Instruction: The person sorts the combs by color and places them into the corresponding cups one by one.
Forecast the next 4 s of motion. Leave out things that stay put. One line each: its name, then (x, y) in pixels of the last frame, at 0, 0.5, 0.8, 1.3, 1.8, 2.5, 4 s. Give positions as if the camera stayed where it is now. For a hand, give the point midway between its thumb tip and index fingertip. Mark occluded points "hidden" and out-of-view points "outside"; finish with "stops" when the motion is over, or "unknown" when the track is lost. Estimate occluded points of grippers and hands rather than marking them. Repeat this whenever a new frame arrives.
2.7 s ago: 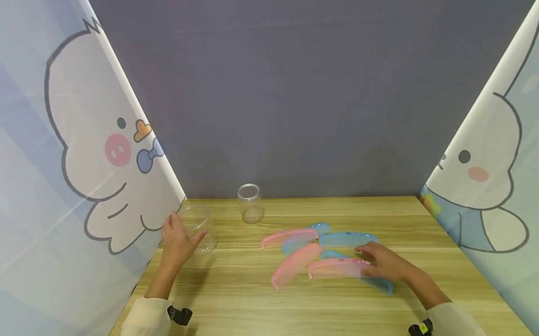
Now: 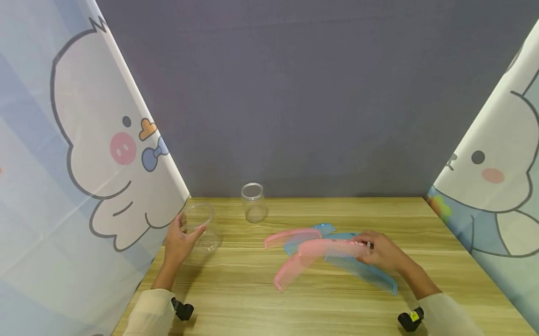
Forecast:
pink comb: (334, 248) (323, 242) (315, 238) (298, 231) (280, 224) (251, 215) (204, 224)
right hand: (355, 255) (342, 248) (333, 242) (317, 235) (297, 228) (270, 218) (223, 207)

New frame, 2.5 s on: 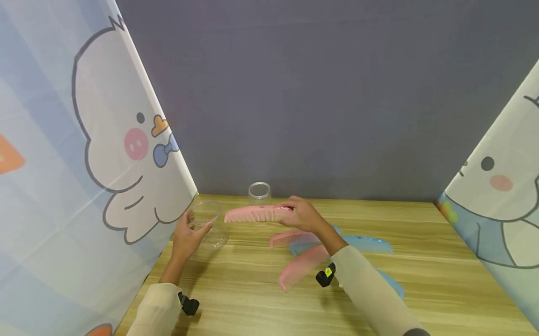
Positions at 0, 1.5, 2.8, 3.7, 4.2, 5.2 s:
pink comb: (259, 214) (212, 221) stops
pink comb: (295, 237) (295, 237) (295, 237) (300, 235) (301, 233) (293, 222)
right hand: (277, 218) (231, 205) (301, 229) (321, 242) (321, 240) (314, 227)

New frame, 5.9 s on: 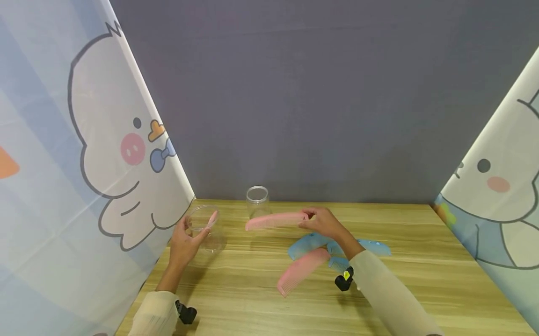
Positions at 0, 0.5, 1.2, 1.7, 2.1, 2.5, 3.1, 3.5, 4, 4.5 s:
pink comb: (277, 219) (264, 213) (241, 206) (228, 205) (200, 224) stops
right hand: (303, 228) (286, 216) (262, 210) (244, 201) (238, 204) (256, 210) (283, 224) (296, 237) (310, 251) (319, 260)

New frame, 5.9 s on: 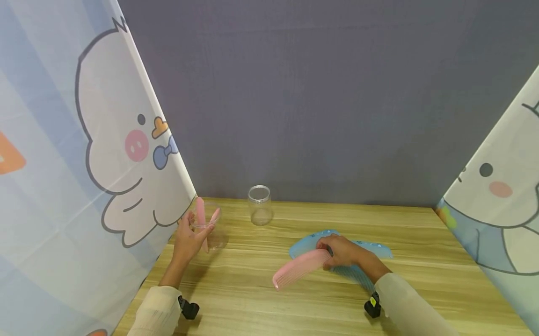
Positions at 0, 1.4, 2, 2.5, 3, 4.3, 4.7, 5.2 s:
pink comb: (300, 265) (298, 247) (287, 226) (274, 211) (258, 199) (228, 201) (215, 201) (215, 201)
right hand: (320, 265) (319, 249) (308, 227) (294, 214) (278, 202) (240, 192) (234, 193) (240, 194)

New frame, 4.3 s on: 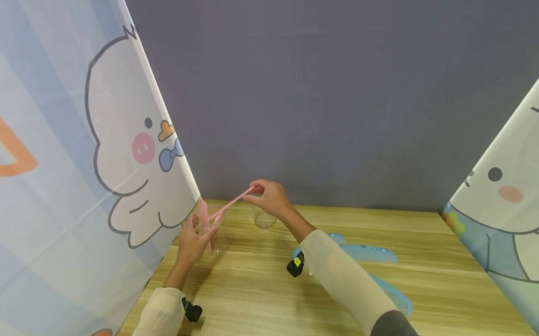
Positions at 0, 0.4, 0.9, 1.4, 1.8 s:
pink comb: (232, 203) (219, 202) stops

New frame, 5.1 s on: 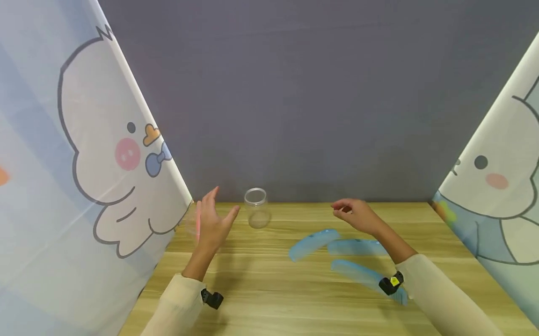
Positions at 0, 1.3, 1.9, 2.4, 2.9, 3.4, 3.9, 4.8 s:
blue comb: (367, 276) (366, 277) (367, 278) (367, 272) (367, 263) (354, 244) (338, 222) (300, 196)
left hand: (225, 200) (250, 203) stops
right hand: (335, 213) (392, 301) (395, 300) (396, 287) (395, 275) (380, 253) (363, 229) (320, 200)

